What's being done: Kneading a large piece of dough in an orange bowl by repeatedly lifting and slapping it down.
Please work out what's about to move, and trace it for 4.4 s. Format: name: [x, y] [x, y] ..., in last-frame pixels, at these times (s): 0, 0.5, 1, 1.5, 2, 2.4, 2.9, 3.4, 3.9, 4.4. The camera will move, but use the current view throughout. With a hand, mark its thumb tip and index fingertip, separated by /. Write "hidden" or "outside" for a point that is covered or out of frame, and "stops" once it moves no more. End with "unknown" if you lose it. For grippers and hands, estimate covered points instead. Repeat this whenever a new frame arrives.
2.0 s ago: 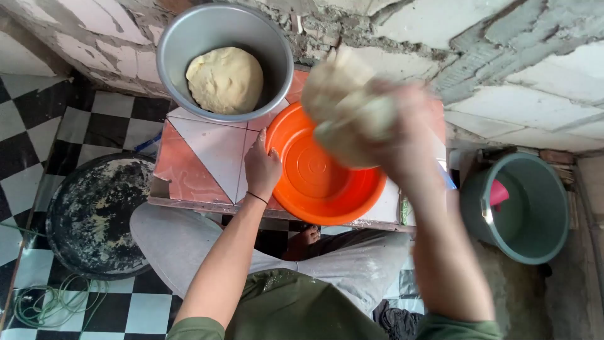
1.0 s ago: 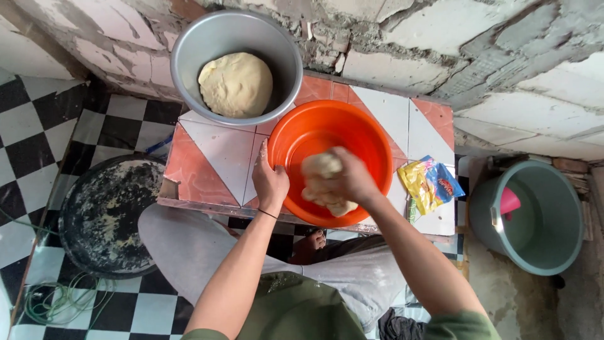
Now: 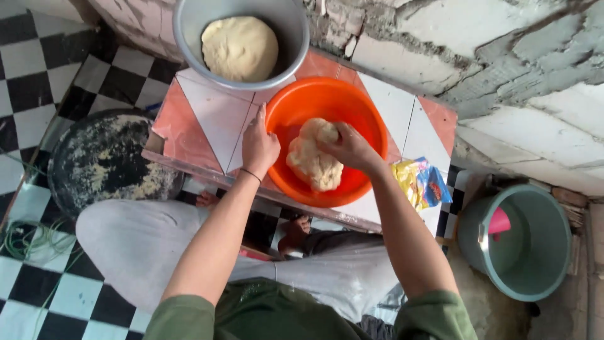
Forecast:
large piece of pale dough: [315, 155] [312, 138] [314, 138] [314, 131] [403, 84] [310, 155] stops
orange plastic bowl: [326, 142] [323, 145] [320, 149] [320, 144] [323, 147] [323, 149] stops
left hand: [269, 134]/[264, 104] [268, 134]/[263, 105] [269, 132]/[265, 106] [267, 129]/[264, 104] [267, 135]/[264, 104] [269, 132]/[266, 106] [264, 138]/[258, 112] [264, 140]/[255, 116] [266, 139]/[261, 114] [267, 135]/[261, 111]
right hand: [315, 149]/[330, 132] [289, 171]/[289, 130] [305, 177]/[293, 144] [309, 145]/[307, 120] [487, 92]/[488, 30] [343, 153]/[335, 140] [309, 135]/[320, 119] [301, 122]/[308, 124] [283, 175]/[284, 150] [278, 152]/[290, 136]

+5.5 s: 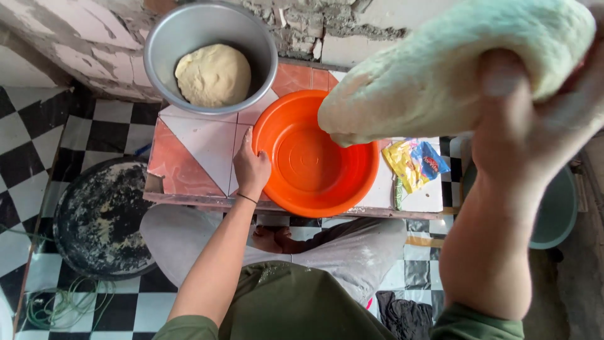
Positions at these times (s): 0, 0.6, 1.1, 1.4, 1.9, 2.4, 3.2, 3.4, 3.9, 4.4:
large piece of pale dough: [453, 74] [318, 167] [323, 156] [324, 154] [320, 160] [308, 151] [319, 134] [369, 103] [309, 163] [309, 160]
orange plastic bowl: [314, 154] [319, 166] [320, 158] [321, 157] [315, 162] [313, 159] [311, 152] [312, 154] stops
left hand: [260, 154]/[250, 129] [293, 152]/[283, 127] [353, 175]/[355, 160] [358, 142]/[346, 136] [339, 152]/[340, 123] [270, 155]/[255, 124] [255, 144]/[245, 129] [258, 150]/[252, 125] [262, 142]/[253, 123] [261, 142]/[253, 127]
right hand: [505, 62]/[554, 11] [351, 161]/[357, 139] [371, 170]/[390, 144] [373, 169]/[390, 145] [370, 170]/[383, 142] [286, 185]/[283, 141] [318, 111]/[338, 97] [404, 80]/[415, 66] [305, 137]/[323, 131] [304, 200]/[288, 160]

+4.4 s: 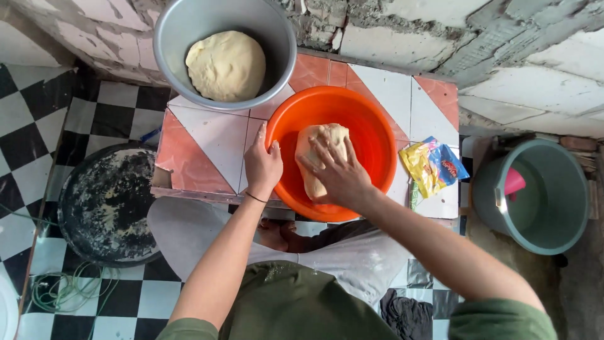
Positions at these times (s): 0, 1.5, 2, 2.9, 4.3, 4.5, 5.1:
large piece of pale dough: [323, 159] [326, 153] [325, 151] [416, 104] [326, 129] [324, 139] [373, 93]
left hand: [274, 138]/[266, 121] [274, 144]/[267, 119] [273, 145]/[265, 122] [272, 146]/[264, 117] [276, 147]/[264, 122] [274, 147]/[263, 120] [274, 152]/[261, 125]
right hand: [315, 199]/[301, 157] [360, 151]/[347, 138] [317, 186]/[305, 149] [459, 90]/[474, 74] [331, 106]/[339, 100] [329, 119]/[333, 110] [412, 95]/[413, 88]

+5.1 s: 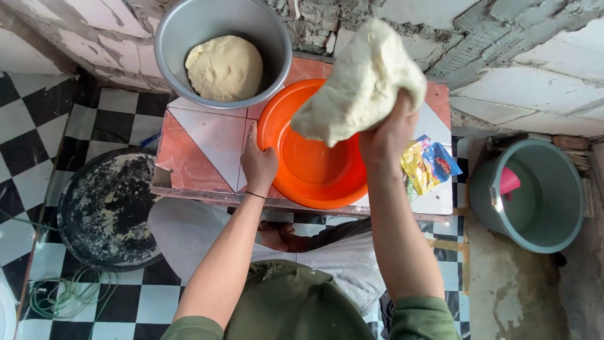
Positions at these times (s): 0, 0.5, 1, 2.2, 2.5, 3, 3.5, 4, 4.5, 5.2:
large piece of pale dough: [361, 87] [312, 152] [316, 153] [299, 162] [309, 163] [317, 153] [344, 108] [321, 161] [327, 156] [379, 123]
orange plastic bowl: [320, 144] [323, 159] [322, 155] [319, 150] [321, 151] [322, 152] [324, 156] [329, 160] [327, 158] [323, 152]
left hand: [267, 150]/[255, 123] [269, 144]/[259, 124] [268, 139]/[260, 123] [268, 142]/[258, 121] [269, 143]/[260, 123] [270, 142]/[262, 119] [269, 145]/[262, 120] [295, 144]/[290, 117] [348, 164]/[356, 152] [399, 97]/[378, 82]
right hand: [398, 88]/[400, 82] [325, 158]/[338, 130] [293, 173]/[299, 140] [307, 169]/[311, 149] [312, 162]/[323, 130] [322, 151]/[313, 117] [357, 114]/[355, 70] [353, 158]/[374, 121] [374, 188]/[400, 163] [370, 183]/[389, 153]

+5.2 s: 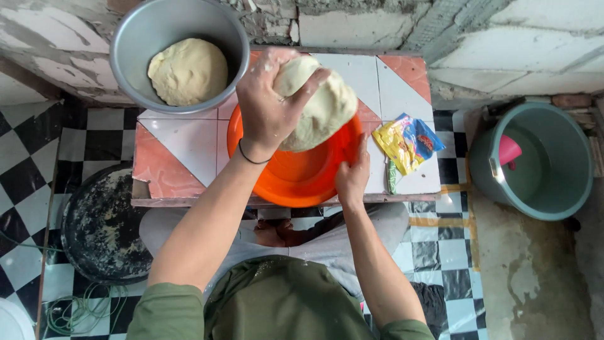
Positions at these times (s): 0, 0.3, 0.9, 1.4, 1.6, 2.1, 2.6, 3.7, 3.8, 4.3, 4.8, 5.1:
large piece of pale dough: [311, 104] [307, 119] [291, 147] [276, 146] [285, 147] [282, 134] [373, 35] [289, 144] [275, 146] [266, 146] [306, 127] [376, 60]
orange plastic bowl: [295, 142] [294, 144] [286, 140] [281, 136] [285, 139] [288, 138] [290, 142] [291, 142] [291, 139] [290, 135] [291, 145] [292, 143]
left hand: [326, 73]/[302, 60] [295, 98]/[280, 81] [275, 161]/[275, 134] [238, 134]/[231, 127] [232, 144]/[216, 119] [233, 145]/[221, 122] stops
right hand: [347, 167]/[363, 134] [348, 165]/[363, 132] [299, 134]/[302, 109] [254, 151]/[257, 112] [267, 164]/[263, 138] [270, 120]/[276, 101] [404, 19]/outside [284, 124]/[300, 124] [280, 148]/[285, 134] [263, 149]/[282, 138] [317, 129]/[311, 89] [396, 62]/outside

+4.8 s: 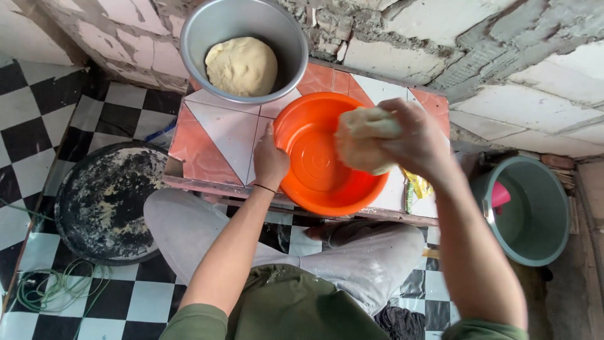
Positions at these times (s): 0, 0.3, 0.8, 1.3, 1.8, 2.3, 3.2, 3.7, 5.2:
large piece of pale dough: [368, 140] [478, 95] [328, 166] [319, 157] [332, 143] [341, 162] [326, 167] [478, 64] [319, 153]
orange plastic bowl: [330, 154] [332, 152] [334, 157] [334, 151] [334, 145] [336, 144] [337, 148] [338, 151] [342, 159]
left hand: [278, 149]/[272, 122] [279, 147]/[273, 120] [282, 146]/[277, 121] [284, 144]/[276, 120] [285, 144]/[276, 120] [288, 145]/[277, 122] [283, 147]/[276, 123] [284, 150]/[280, 122] [291, 151]/[285, 126]
right hand: [376, 143]/[381, 106] [489, 100]/[499, 37] [316, 168]/[316, 137] [297, 169]/[297, 144] [331, 113]/[343, 107] [396, 171]/[381, 158] [333, 173]/[336, 146] [508, 85]/[548, 43] [309, 156]/[325, 132]

